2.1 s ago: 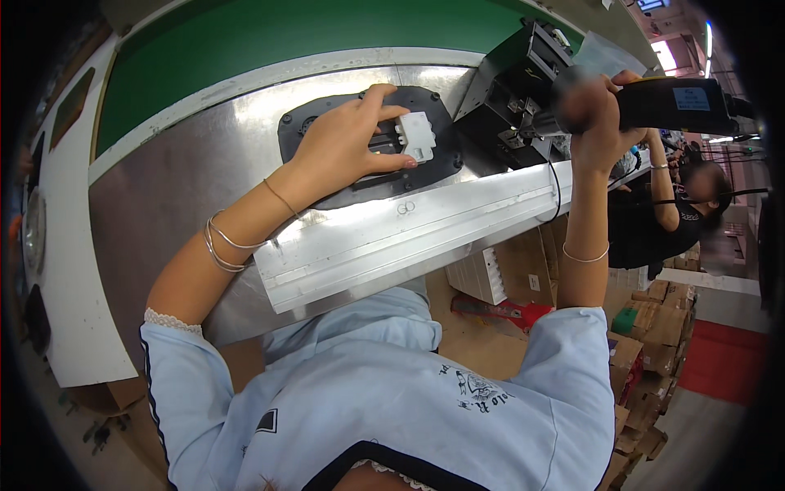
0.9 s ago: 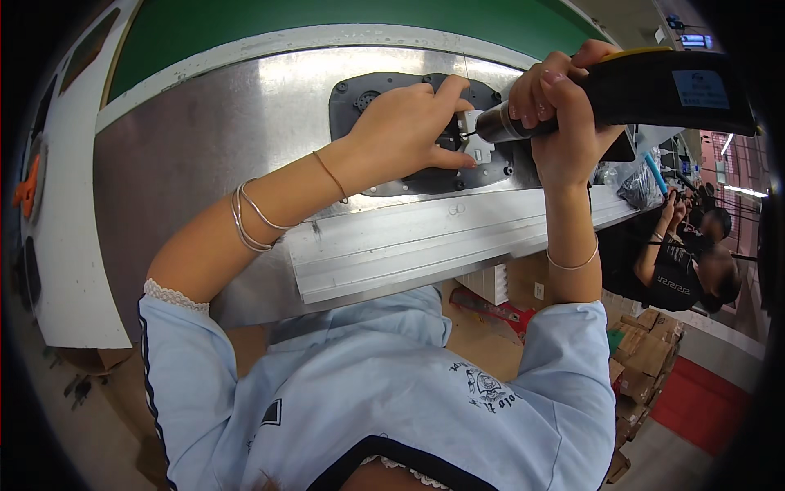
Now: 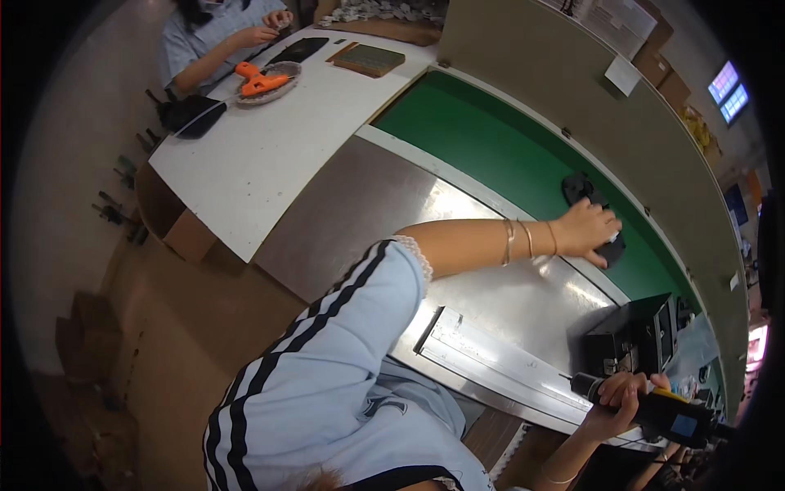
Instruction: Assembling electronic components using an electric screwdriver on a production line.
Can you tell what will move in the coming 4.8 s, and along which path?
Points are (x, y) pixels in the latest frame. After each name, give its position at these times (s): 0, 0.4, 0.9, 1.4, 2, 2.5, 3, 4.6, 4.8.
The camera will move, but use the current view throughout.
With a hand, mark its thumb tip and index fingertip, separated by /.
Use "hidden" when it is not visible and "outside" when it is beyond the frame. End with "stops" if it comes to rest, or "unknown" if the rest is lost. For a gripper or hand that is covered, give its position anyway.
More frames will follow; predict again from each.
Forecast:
black and yellow electric screwdriver: (646, 409) (636, 410) (631, 406) stops
black plastic plate with white module: (595, 221) (655, 247) stops
left hand: (598, 266)/(612, 227) (489, 238)/(500, 202) (462, 217)/(464, 188) (455, 217)/(461, 190) stops
right hand: (634, 389)/(655, 371) (621, 388)/(641, 377) (621, 385)/(639, 377) stops

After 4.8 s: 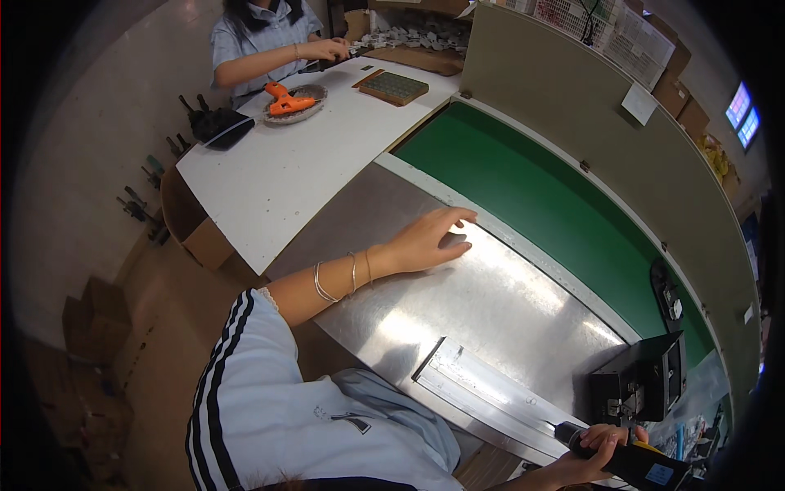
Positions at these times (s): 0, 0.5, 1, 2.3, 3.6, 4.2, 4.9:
black and yellow electric screwdriver: (623, 459) (631, 442) (638, 433) (656, 437) (691, 374) (661, 310) (709, 401)
black plastic plate with white module: (324, 61) (324, 61) (391, 190) (516, 258) (531, 307) (523, 293) (536, 301)
left hand: (465, 247)/(473, 219) (389, 174)/(403, 186) (392, 172)/(386, 157) (482, 298)/(506, 275) (521, 347)/(548, 328) (527, 350)/(550, 330) (527, 349)/(549, 328)
right hand: (619, 433)/(640, 432) (621, 415)/(645, 410) (629, 408)/(653, 400) (651, 414)/(681, 393) (671, 349)/(695, 321) (636, 293)/(653, 280) (702, 375)/(721, 361)

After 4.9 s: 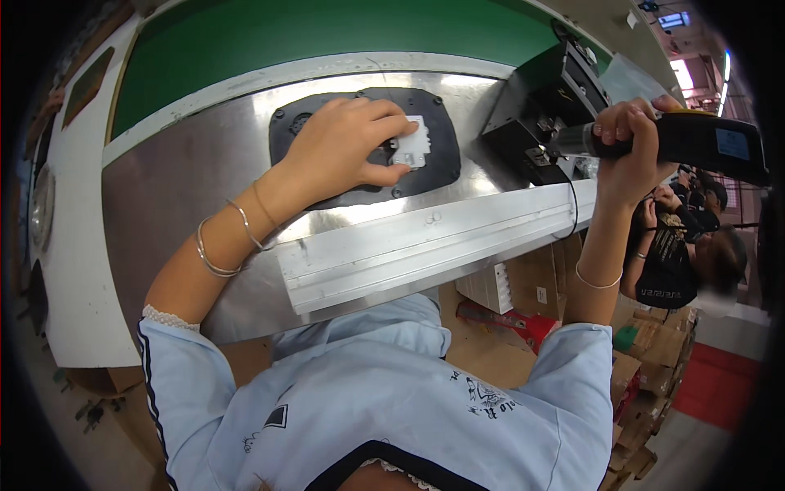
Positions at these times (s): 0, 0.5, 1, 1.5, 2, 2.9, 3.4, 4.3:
black and yellow electric screwdriver: (660, 137) (644, 128) (559, 69) (557, 79) (540, 59) (654, 148) (543, 67) (510, 56)
left hand: (402, 168)/(407, 131) (402, 163)/(408, 129) (408, 168)/(413, 130) (412, 170)/(415, 133) (412, 165)/(415, 128) (411, 166)/(415, 123) (421, 167)/(411, 98) (427, 169)/(409, 108)
right hand: (635, 110)/(651, 93) (620, 108)/(630, 92) (507, 60)/(522, 33) (504, 67)/(523, 45) (485, 49)/(511, 22) (628, 125)/(641, 114) (491, 51)/(512, 17) (451, 53)/(468, 26)

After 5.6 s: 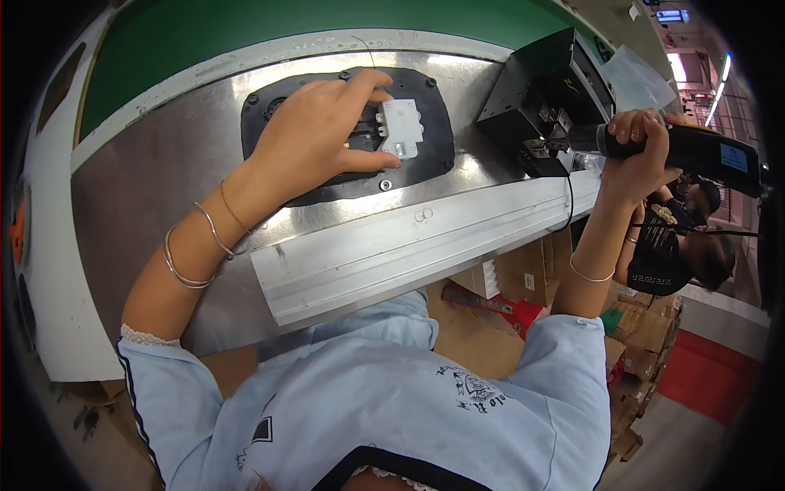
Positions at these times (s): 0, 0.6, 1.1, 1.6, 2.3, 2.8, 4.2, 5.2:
black and yellow electric screwdriver: (671, 147) (618, 110) (533, 44) (528, 46) (563, 51) (635, 261) (606, 234) (590, 192)
black plastic plate with white module: (347, 135) (349, 132) (350, 131) (349, 131) (352, 125) (409, 5) outside outside
left hand: (393, 160)/(383, 87) (398, 157)/(387, 87) (398, 157)/(393, 86) (396, 157)/(392, 85) (399, 150)/(387, 78) (457, 27)/outside (239, 111)/(229, 68) (138, 197)/(119, 172)
right hand: (647, 117)/(663, 111) (578, 84)/(599, 40) (478, 31)/outside (470, 34)/outside (468, 33)/outside (584, 230)/(615, 208) (579, 211)/(612, 194) (559, 168)/(584, 135)

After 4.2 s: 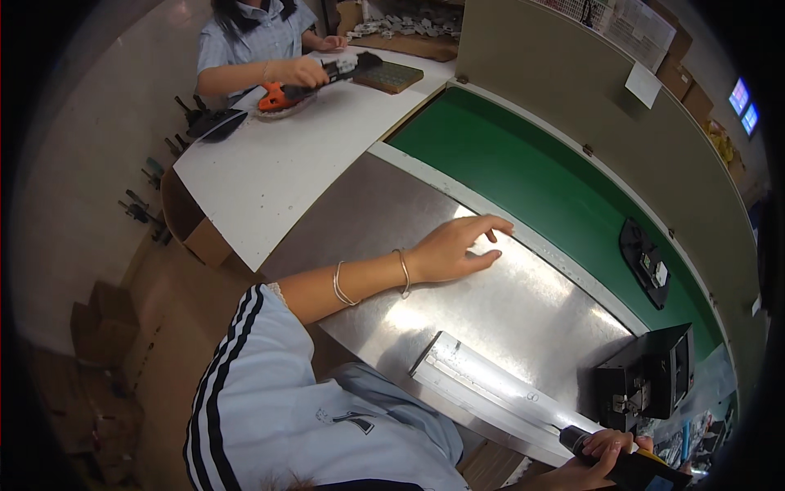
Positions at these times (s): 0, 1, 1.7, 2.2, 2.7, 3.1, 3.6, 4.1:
black and yellow electric screwdriver: (626, 466) (634, 442) (693, 423) (698, 394) (680, 364) (653, 294) (645, 290) (681, 346)
black plastic plate with white module: (334, 74) (409, 206) (558, 332) (574, 330) (567, 312) (558, 294) (556, 286) (557, 302)
left hand: (497, 256)/(511, 228) (392, 222)/(394, 195) (513, 331)/(534, 291) (530, 331)/(549, 306) stops
right hand: (619, 443)/(646, 442) (625, 416)/(654, 402) (695, 401)/(716, 388) (691, 372)/(706, 365) (672, 340)/(694, 312) (634, 267)/(653, 260) (624, 264)/(642, 257) (662, 322)/(686, 296)

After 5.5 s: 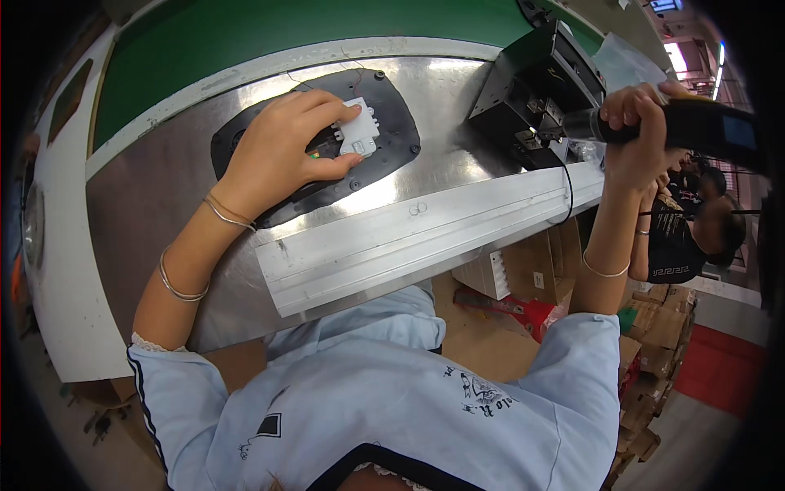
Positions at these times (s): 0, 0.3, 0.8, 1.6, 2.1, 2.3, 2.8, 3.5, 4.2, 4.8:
black and yellow electric screwdriver: (669, 124) (649, 113) (548, 35) (501, 36) (592, 65) (671, 124) (656, 113) (485, 17) (416, 9) (411, 7)
left hand: (355, 157)/(351, 115) (353, 156)/(351, 115) (362, 162)/(362, 120) (358, 164)/(364, 122) (366, 164)/(366, 121) (361, 164)/(360, 122) (359, 163)/(358, 120) (370, 163)/(358, 83) (370, 164)/(361, 87) (352, 110)/(357, 78)
right hand: (643, 100)/(658, 78) (623, 88)/(637, 79) (491, 21)/outside (439, 33)/(458, 5) (525, 42)/outside (632, 87)/(654, 66) (626, 85)/(641, 77) (413, 18)/outside (350, 27)/outside (336, 4)/outside

